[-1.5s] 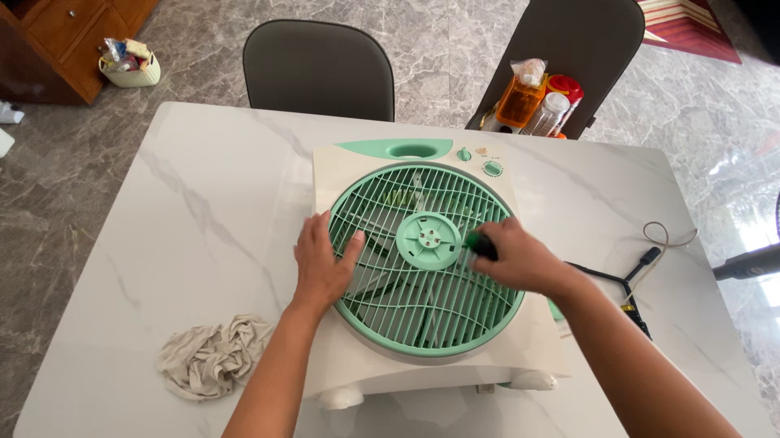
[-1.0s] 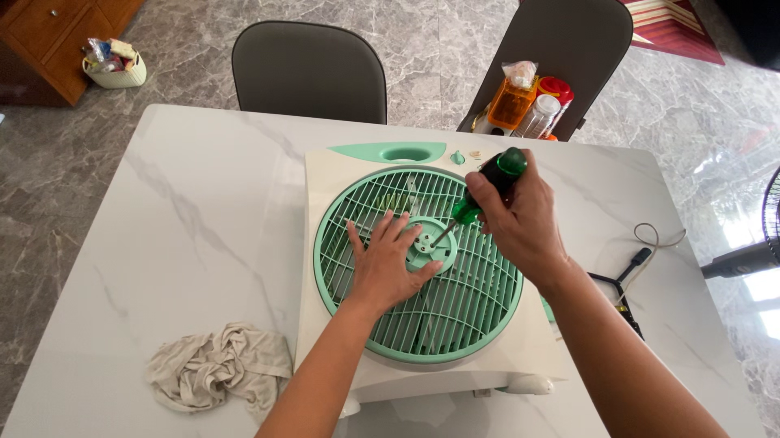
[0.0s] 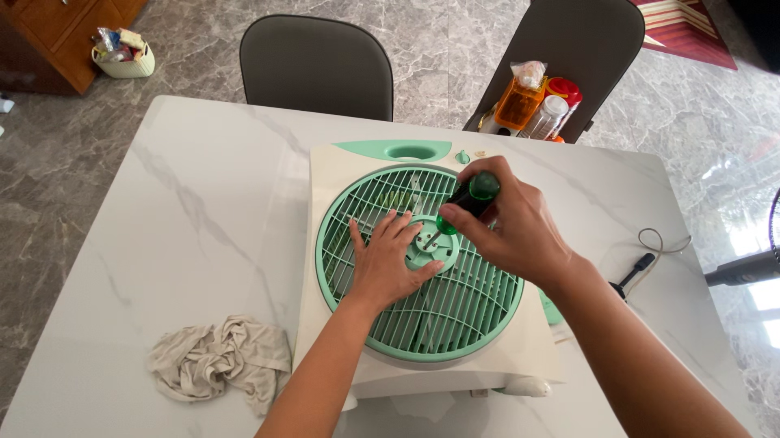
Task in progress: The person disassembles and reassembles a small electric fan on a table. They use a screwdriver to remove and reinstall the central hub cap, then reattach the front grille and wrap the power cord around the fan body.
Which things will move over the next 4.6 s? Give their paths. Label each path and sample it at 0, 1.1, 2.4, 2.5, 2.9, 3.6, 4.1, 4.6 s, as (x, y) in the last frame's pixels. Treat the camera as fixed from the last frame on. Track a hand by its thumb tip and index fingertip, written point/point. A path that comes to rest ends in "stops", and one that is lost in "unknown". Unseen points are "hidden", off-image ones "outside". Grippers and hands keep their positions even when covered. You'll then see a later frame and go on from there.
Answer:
left hand: (444, 268)/(417, 227) (442, 263)/(414, 228) (421, 253)/(416, 245) (421, 253)/(416, 245) (421, 254)/(415, 248) (420, 254)/(415, 248) (412, 255)/(415, 250) (414, 257)/(414, 250)
right hand: (443, 214)/(468, 178) (453, 203)/(458, 170) (446, 190)/(463, 155) (451, 204)/(455, 160) (448, 210)/(457, 167) (438, 205)/(460, 161) (444, 207)/(450, 163) (453, 212)/(451, 165)

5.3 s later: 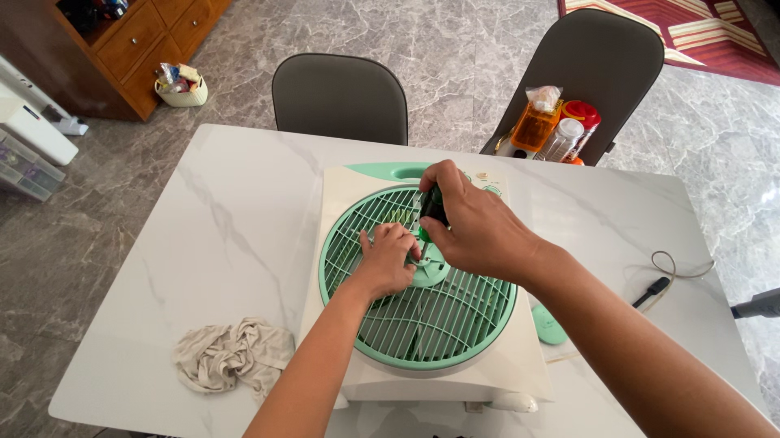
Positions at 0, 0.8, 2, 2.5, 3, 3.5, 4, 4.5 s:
green and black screwdriver: (429, 221) (430, 223) (430, 224) (427, 224) (424, 219) (620, 208) (725, 323) (679, 337)
left hand: (412, 271)/(414, 261) (412, 269)/(413, 260) (411, 269)/(413, 258) (418, 267)/(411, 261) (420, 262)/(411, 254) (508, 258)/(507, 253) (546, 308)/(551, 310) (526, 284)/(530, 279)
right hand: (426, 225)/(432, 187) (427, 226)/(430, 191) (442, 219)/(426, 196) (441, 224)/(423, 203) (436, 215)/(425, 189) (653, 197)/(676, 168) (757, 327)/outside (545, 331)/(560, 306)

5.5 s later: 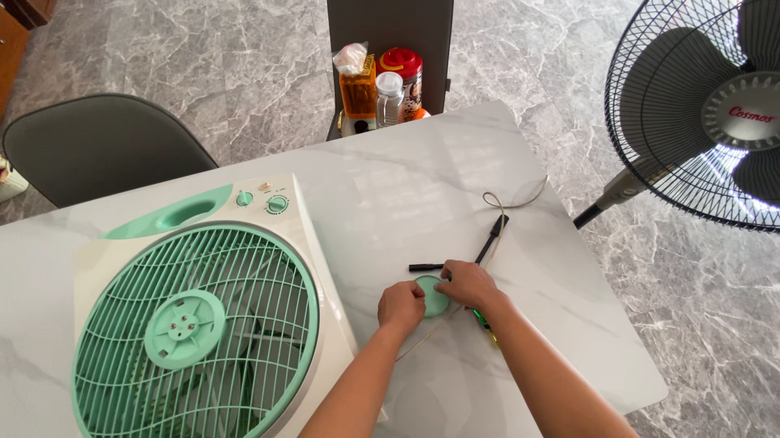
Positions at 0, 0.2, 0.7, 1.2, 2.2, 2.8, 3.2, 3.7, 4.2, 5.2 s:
green and black screwdriver: (480, 318) (477, 310) (366, 319) (354, 341) (347, 307) (326, 328) (312, 309) (272, 320) (230, 331) (289, 358)
round mint-green fan grille: (191, 335) (191, 335) (205, 351) (204, 348) (205, 342) (201, 348) (202, 345) (170, 366) (177, 357) (185, 350)
white and mint box fan body: (210, 335) (210, 335) (210, 335) (210, 335) (210, 335) (210, 335) (227, 352) (219, 361) (213, 359) (222, 351)
left hand: (417, 299)/(421, 296) (420, 293)/(424, 284) (123, 352)/(108, 334) (145, 320)/(139, 294) (140, 361)/(125, 335) (105, 356)/(106, 337) (109, 358)/(110, 329) (110, 392)/(116, 347) (112, 415)/(108, 351) (140, 392)/(105, 344)
right hand: (439, 288)/(448, 280) (432, 269)/(441, 263) (300, 293)/(317, 273) (292, 334)/(318, 306) (276, 295)/(312, 279) (299, 351)/(320, 314) (285, 331)/(310, 302) (198, 391)/(215, 316) (199, 388)/(226, 313) (228, 361)/(232, 312)

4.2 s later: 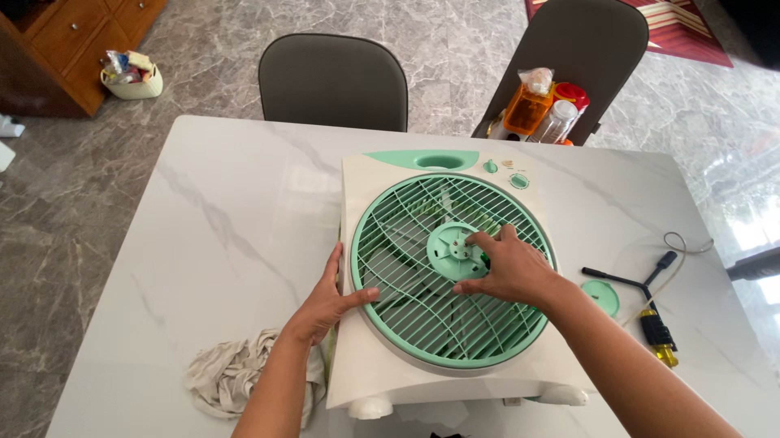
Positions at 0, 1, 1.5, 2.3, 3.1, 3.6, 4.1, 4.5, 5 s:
green and black screwdriver: (485, 259) (536, 296) (546, 301) (539, 286) hidden hidden (585, 286) (515, 268) (509, 269)
small metal screw: hidden hidden hidden hidden (591, 298) hidden hidden hidden (452, 248)
left hand: (377, 295)/(339, 248) (387, 286)/(344, 241) (383, 241)/(353, 214) (389, 263)/(366, 253) (613, 281)/(611, 277) (615, 280)/(612, 278) (473, 259)/(471, 253) (433, 261)/(427, 246) (428, 256)/(423, 241)
right hand: (456, 296)/(469, 245) (479, 283)/(478, 245) (488, 267)/(512, 259) (495, 258)/(508, 246) (612, 301)/(607, 298) (576, 296)/(574, 295) (530, 255)/(531, 255) (460, 250)/(466, 252) (452, 255)/(464, 253)

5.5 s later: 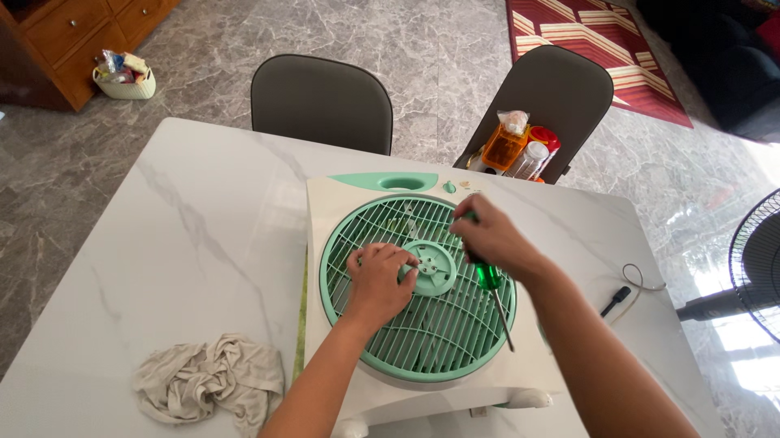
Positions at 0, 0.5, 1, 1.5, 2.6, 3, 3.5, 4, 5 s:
green and black screwdriver: (484, 270) (466, 229) (460, 229) (452, 231) (452, 235) (448, 232) (442, 231) (443, 231) (447, 235)
right hand: (450, 227)/(456, 224) (477, 200)/(484, 190) (471, 204)/(478, 192) (466, 223)/(466, 191) (450, 214)/(461, 190) (444, 214)/(454, 189) (438, 213)/(449, 186) (439, 214)/(454, 196) (434, 218)/(466, 211)

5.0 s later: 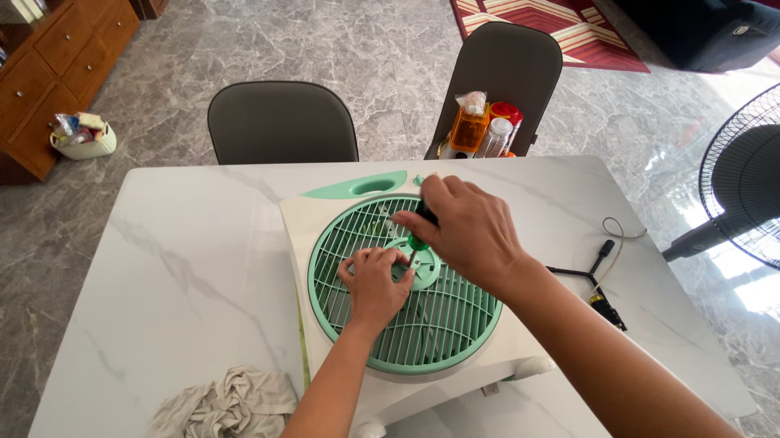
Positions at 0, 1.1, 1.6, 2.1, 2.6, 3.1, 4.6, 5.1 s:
green and black screwdriver: (420, 232) (492, 203) (589, 252) (593, 278) (548, 263) (501, 280) hidden hidden
round mint-green hub cap: (547, 298) (547, 298) (547, 298) (541, 299) (532, 270) (451, 241) (416, 266) (411, 264)
left hand: (412, 274)/(405, 268) (407, 277)/(403, 269) (448, 267)/(444, 249) (528, 297)/(513, 290) (512, 259)/(509, 259) (432, 248)/(420, 239) (377, 273)/(379, 262) (391, 280)/(387, 261)
right hand: (404, 219)/(435, 206) (511, 161)/(531, 172) (622, 249)/(622, 258) (603, 291)/(587, 290) (552, 282)/(550, 266) (508, 298)/(508, 278) (425, 239)/(422, 245) (422, 240)/(420, 244)

